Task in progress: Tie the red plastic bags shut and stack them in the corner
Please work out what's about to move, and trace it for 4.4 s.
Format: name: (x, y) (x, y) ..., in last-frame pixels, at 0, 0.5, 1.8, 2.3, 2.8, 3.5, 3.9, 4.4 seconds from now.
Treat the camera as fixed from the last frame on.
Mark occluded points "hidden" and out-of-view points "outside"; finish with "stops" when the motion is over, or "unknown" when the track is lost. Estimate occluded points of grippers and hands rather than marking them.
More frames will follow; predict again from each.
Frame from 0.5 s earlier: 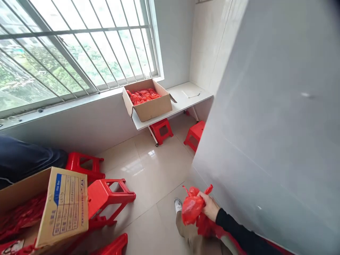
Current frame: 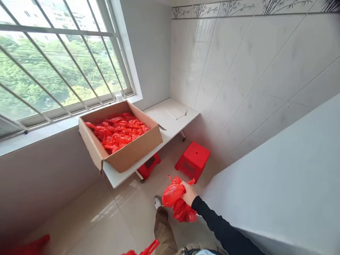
small red plastic bag: hidden (152, 126) (154, 108) (154, 108) (154, 108) (153, 112) (159, 113) (163, 119)
bunch of red plastic bags: (178, 200) hidden (163, 105) stops

